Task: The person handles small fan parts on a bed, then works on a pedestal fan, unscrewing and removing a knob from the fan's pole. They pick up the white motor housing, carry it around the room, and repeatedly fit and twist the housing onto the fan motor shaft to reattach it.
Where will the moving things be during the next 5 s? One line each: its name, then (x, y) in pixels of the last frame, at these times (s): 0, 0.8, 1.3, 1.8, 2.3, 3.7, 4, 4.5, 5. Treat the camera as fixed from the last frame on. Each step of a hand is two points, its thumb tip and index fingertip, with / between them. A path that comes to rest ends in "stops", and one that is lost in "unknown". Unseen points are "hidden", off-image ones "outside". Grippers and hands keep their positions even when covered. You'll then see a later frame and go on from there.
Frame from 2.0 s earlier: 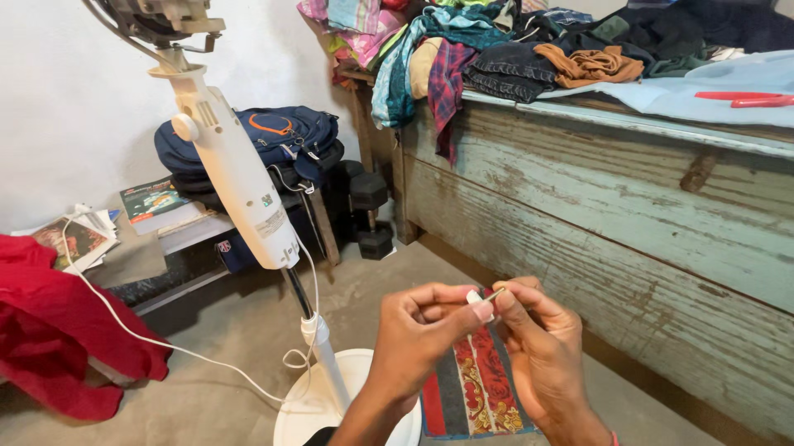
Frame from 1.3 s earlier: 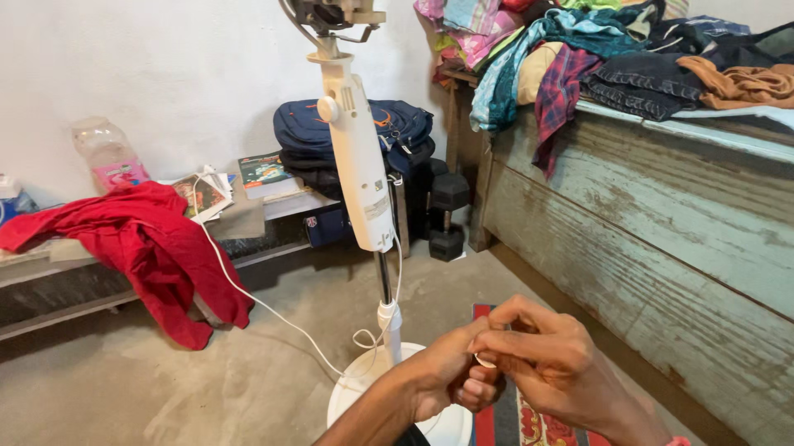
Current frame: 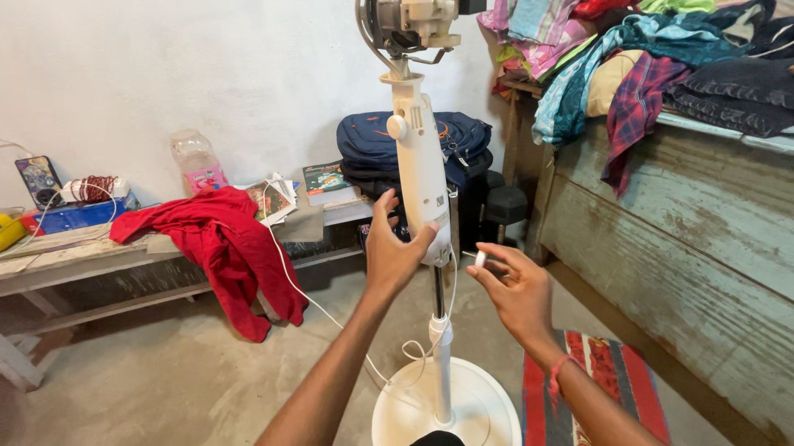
small white screw knob: (480, 259) (470, 329) (473, 356) (477, 388) (464, 379) (469, 387) (488, 438) outside outside
white pedestal fan with exposed motor: (426, 204) (434, 250) (426, 262) (422, 270) (424, 278) (424, 288) (425, 296) (429, 303) (426, 308)
left hand: (432, 223)/(389, 189) (457, 270)/(438, 234) (452, 293)/(433, 263) (445, 302)/(424, 268) (452, 313)/(419, 262) (454, 327)/(423, 275) (458, 335)/(425, 281) (463, 343)/(427, 287) (468, 344)/(435, 284)
right hand: (471, 266)/(478, 240) (466, 332)/(465, 301) (486, 310)/(457, 376) (459, 389)/(478, 362) (457, 378)/(474, 386) (458, 380)/(474, 393) outside/(493, 393) outside/(493, 414) outside/(490, 422)

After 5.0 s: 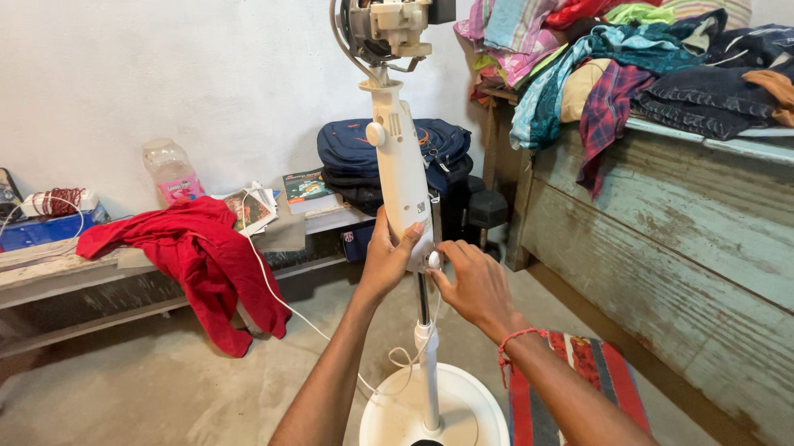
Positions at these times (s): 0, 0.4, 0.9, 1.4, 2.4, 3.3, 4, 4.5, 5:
right hand: (417, 266)/(433, 244) (437, 238)/(440, 278) (427, 257)/(439, 280) (434, 249)/(441, 264) (431, 269)/(440, 255) (429, 257)/(438, 254) (430, 264)/(434, 242) (436, 267)/(443, 240) (439, 245)/(446, 260)

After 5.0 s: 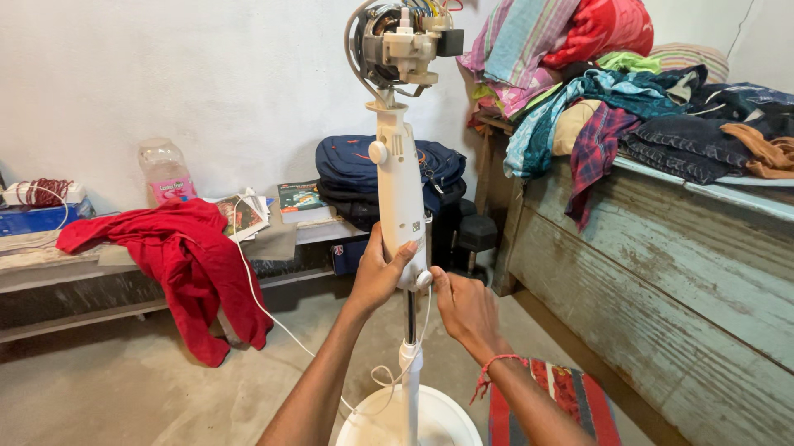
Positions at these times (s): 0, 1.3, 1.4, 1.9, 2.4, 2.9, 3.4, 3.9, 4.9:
small white screw knob: (424, 279) (422, 285) (422, 287) (423, 284) (424, 288) (425, 290) (426, 293) (426, 288) (449, 281)
white pedestal fan with exposed motor: (402, 222) (401, 230) (402, 231) (404, 231) (405, 233) (408, 235) (406, 236) (408, 235) (418, 245)
left hand: (416, 241)/(400, 220) (420, 244)/(401, 218) (420, 245)/(401, 220) (421, 246)/(404, 222) (423, 247)/(405, 222) (426, 250)/(408, 225) (425, 250)/(406, 225) (423, 256)/(406, 232) (436, 259)/(412, 233)
right hand: (428, 269)/(433, 283) (413, 282)/(424, 283) (423, 275)/(428, 303) (420, 283)/(432, 291) (410, 286)/(428, 294) (413, 267)/(422, 302) (402, 292)/(429, 295) (420, 268)/(414, 310) (396, 192)/(426, 165)

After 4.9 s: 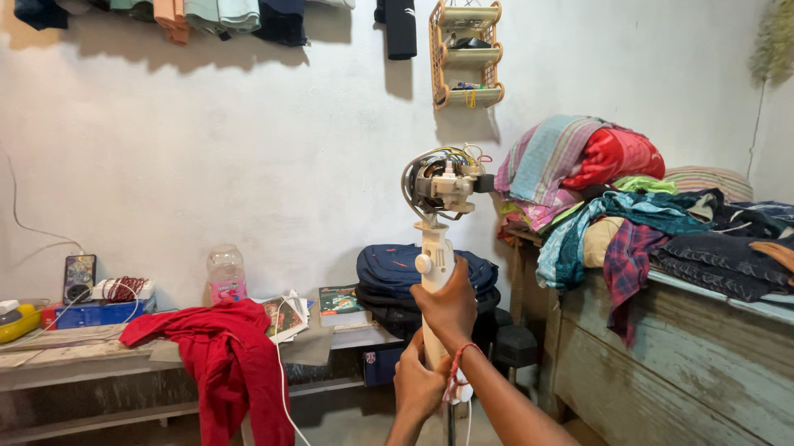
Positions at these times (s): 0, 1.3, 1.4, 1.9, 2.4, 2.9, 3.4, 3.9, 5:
white pedestal fan with exposed motor: (437, 337) (452, 319) (452, 318) (448, 322) (455, 331) (456, 326) (460, 328) (450, 330) (455, 344)
left hand: (455, 353)/(432, 326) (471, 333)/(447, 312) (471, 330)/(443, 311) (471, 318)/(431, 309) (478, 343)/(462, 311) (481, 334)/(440, 316) (479, 339)/(437, 322) (472, 342)/(428, 318) outside
right hand: (416, 284)/(443, 260) (442, 304)/(426, 265) (446, 303)/(424, 267) (438, 299)/(438, 282) (426, 289)/(432, 283) (438, 295)/(419, 273) (457, 298)/(417, 267) (432, 287)/(410, 269) (421, 274)/(404, 281)

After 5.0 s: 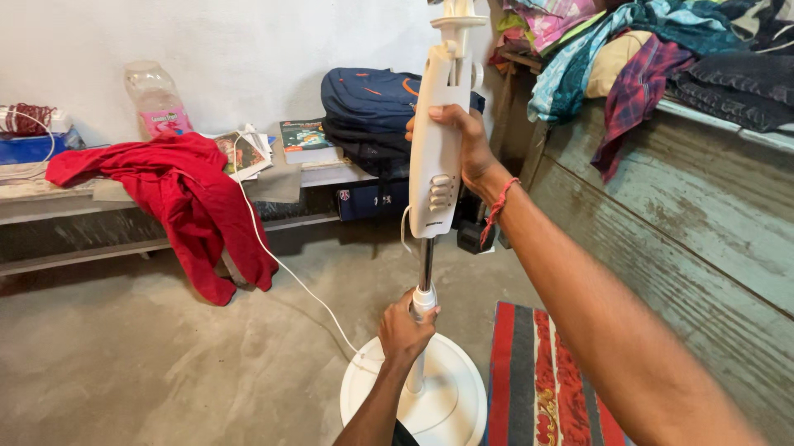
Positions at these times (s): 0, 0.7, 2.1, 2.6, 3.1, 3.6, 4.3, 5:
white pedestal fan with exposed motor: (435, 171) (413, 31) stops
left hand: (447, 299)/(428, 277) (423, 280)/(423, 273) outside outside outside outside outside outside
right hand: (404, 65)/(377, 83) (587, 266)/(571, 255) outside outside unknown

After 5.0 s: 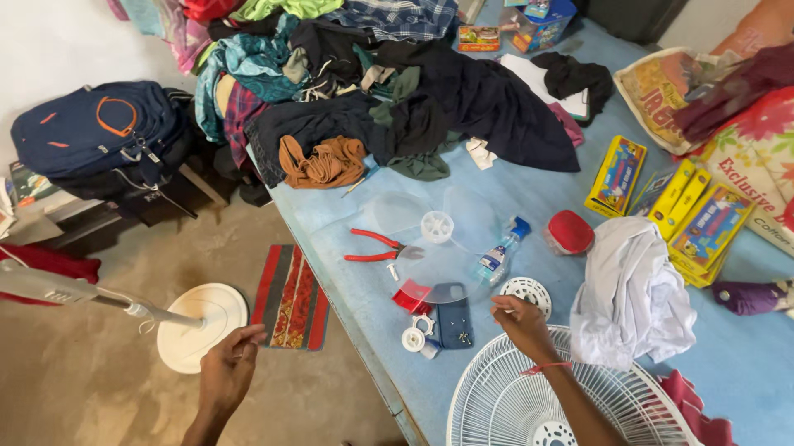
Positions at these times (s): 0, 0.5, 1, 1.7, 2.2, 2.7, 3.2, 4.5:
left hand: (255, 337)/(261, 320) (222, 390)/(228, 369) (146, 413)/(150, 394) (80, 441)/(91, 416) (200, 441)/(208, 418) (181, 396)/(187, 378) (109, 364)/(112, 349) outside
right hand: (489, 303)/(488, 293) (461, 268)/(456, 267) (478, 259)/(495, 238) (460, 331)/(460, 319) (518, 424)/(515, 410) (471, 343)/(467, 336) (363, 227)/(361, 226) outside

